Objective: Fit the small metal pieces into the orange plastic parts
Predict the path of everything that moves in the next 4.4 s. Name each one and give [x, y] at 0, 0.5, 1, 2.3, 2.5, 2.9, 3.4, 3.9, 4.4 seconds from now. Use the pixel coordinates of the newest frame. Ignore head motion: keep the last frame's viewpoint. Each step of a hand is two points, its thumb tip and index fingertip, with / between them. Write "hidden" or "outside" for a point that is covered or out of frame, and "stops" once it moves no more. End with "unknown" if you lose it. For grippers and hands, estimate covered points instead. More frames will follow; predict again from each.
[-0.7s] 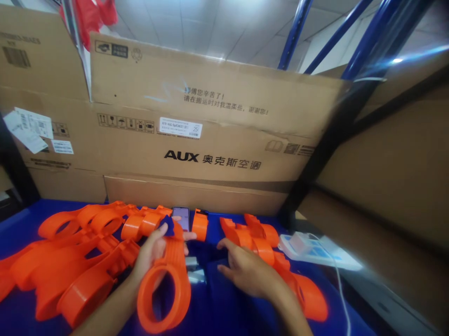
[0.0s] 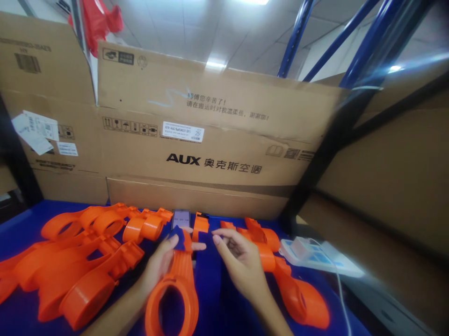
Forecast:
orange plastic tape dispenser: [174, 294] [174, 285] [187, 278] [195, 247] [197, 237] [195, 237] [199, 282] [192, 255] [210, 232]
dark blue plastic cover: [218, 250] [197, 245] [205, 236] [208, 250] [205, 251] [201, 252] [194, 248] [180, 234] [195, 206]
left hand: [179, 234]/[192, 231] [169, 225]/[183, 218] unknown
right hand: [214, 236]/[211, 235] [201, 249]/[197, 225] [208, 243]/[205, 226] [204, 265]/[211, 227] [202, 263]/[207, 230] [199, 265]/[203, 231] [212, 247]/[199, 239] [197, 281]/[200, 250] [210, 248]/[220, 225]

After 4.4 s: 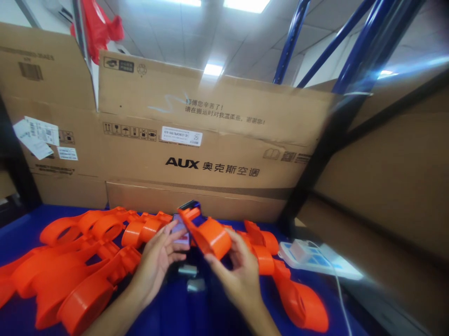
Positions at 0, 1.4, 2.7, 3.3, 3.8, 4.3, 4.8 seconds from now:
orange plastic tape dispenser: [208, 235] [218, 224] [216, 230] stops
orange plastic tape dispenser: [241, 240] [241, 240] [239, 246] [244, 235] [234, 234] [224, 243] [181, 258]
left hand: [170, 226]/[178, 222] [170, 231]/[171, 235] [170, 231]/[172, 234] [171, 231]/[172, 234] [171, 231]/[172, 234] [181, 237]/[184, 235] [175, 232]/[180, 233]
right hand: [208, 252]/[218, 228] [215, 225]/[222, 214] [237, 238]/[242, 234] [240, 227]/[242, 222] [227, 229]/[228, 220] [228, 235]/[225, 224] [207, 259]/[196, 237]

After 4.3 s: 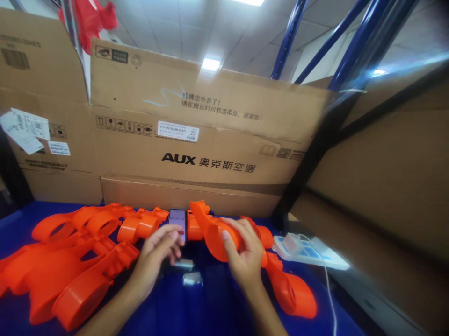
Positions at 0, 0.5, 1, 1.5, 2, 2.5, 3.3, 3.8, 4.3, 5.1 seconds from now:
orange plastic tape dispenser: [218, 234] [179, 251] [158, 258] [157, 271] [170, 284] [173, 285] [174, 279] [178, 282] [174, 282] [161, 269]
small metal blade: hidden hidden [184, 264] [199, 237] [205, 227] [205, 228] [194, 223] [187, 224] [184, 223] [174, 213]
left hand: [177, 231]/[180, 230] [171, 227]/[176, 228] [159, 220]/[160, 235] [165, 223]/[167, 235] [176, 233]/[180, 234] [179, 232]/[182, 231] [178, 233]/[179, 234] [181, 235]/[184, 230] [177, 233]/[179, 238] [165, 224]/[166, 237]
right hand: [224, 229]/[221, 218] [202, 253]/[192, 231] [191, 266]/[189, 265] [204, 239]/[203, 243] [211, 228]/[209, 228] [211, 231]/[209, 231] [209, 232]/[204, 227] [204, 236]/[198, 227] [205, 250]/[206, 252] [181, 264]/[179, 254]

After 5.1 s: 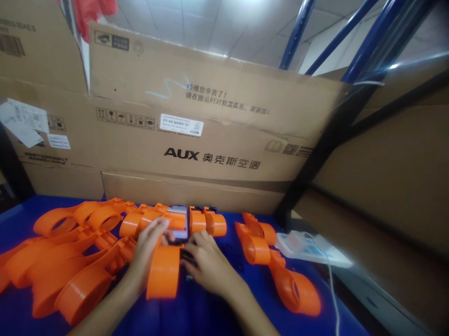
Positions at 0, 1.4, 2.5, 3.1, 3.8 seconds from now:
orange plastic tape dispenser: [164, 266] [184, 293] [178, 296] [181, 291] [181, 288]
small metal blade: [177, 209] [186, 229] [188, 227] [186, 227] [183, 224]
small black strip: [187, 255] [188, 235] [188, 234] [186, 234] [183, 229]
left hand: [169, 220]/[169, 234] [191, 244]/[192, 231] [188, 240]/[188, 236] [188, 238]/[188, 236] [185, 236]/[184, 235]
right hand: [184, 260]/[182, 250] [202, 244]/[195, 227] [212, 235]/[210, 235] [206, 239]/[207, 230] [202, 242]/[198, 239]

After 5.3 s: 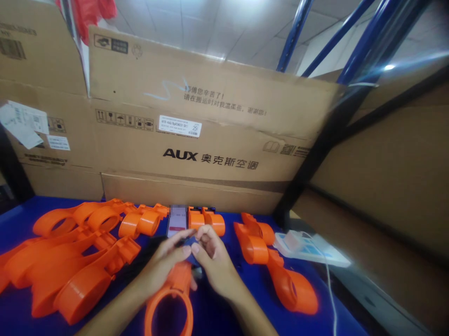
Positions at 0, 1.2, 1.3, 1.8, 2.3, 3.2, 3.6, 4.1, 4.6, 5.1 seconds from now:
orange plastic tape dispenser: [173, 301] [203, 298] [200, 305] [197, 293] [207, 263] [197, 245] [192, 238] [190, 238] [198, 250] [190, 250]
dark blue plastic cover: hidden [210, 245] [209, 245] [198, 236] [210, 242] [212, 249] [203, 253] [197, 252] [210, 248] [178, 227]
left hand: [192, 245]/[197, 229] [188, 249]/[193, 233] [191, 254]/[196, 239] [182, 240]/[187, 229] [188, 246]/[183, 221] [189, 260]/[183, 219] [186, 244]/[178, 230] [184, 245]/[173, 233] [177, 255]/[180, 222] [168, 224]/[166, 228]
right hand: [193, 243]/[199, 241] [216, 232]/[214, 234] [214, 232]/[212, 233] [201, 243]/[193, 222] [209, 249]/[206, 229] [203, 265]/[206, 226] [197, 265]/[198, 232] [196, 264]/[198, 232] [208, 261]/[206, 225] [202, 269]/[201, 228]

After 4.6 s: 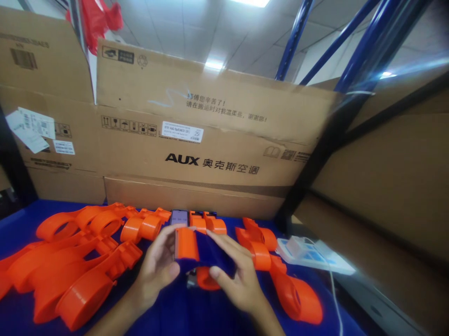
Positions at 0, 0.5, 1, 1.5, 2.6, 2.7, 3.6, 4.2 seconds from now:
orange plastic tape dispenser: [200, 255] [192, 255] [244, 216] [238, 224] [237, 237] stops
orange plastic tape dispenser: [258, 255] [258, 255] [258, 255] [258, 255] [256, 257] [254, 258] [167, 258] [162, 263]
dark blue plastic cover: [212, 253] [180, 231] [234, 191] hidden hidden hidden hidden hidden
left hand: [180, 260]/[182, 226] [170, 229]/[168, 233] [172, 230]/[177, 222] [176, 233]/[181, 230] [183, 238]/[187, 240] [183, 238]/[186, 241] [169, 227]/[171, 227] [167, 223]/[171, 239]
right hand: [210, 266]/[208, 230] [205, 274]/[203, 232] [247, 228]/[255, 213] [237, 219]/[245, 212] [255, 246]/[260, 233] [254, 246]/[259, 235] [194, 253]/[191, 233] [191, 270]/[194, 272]

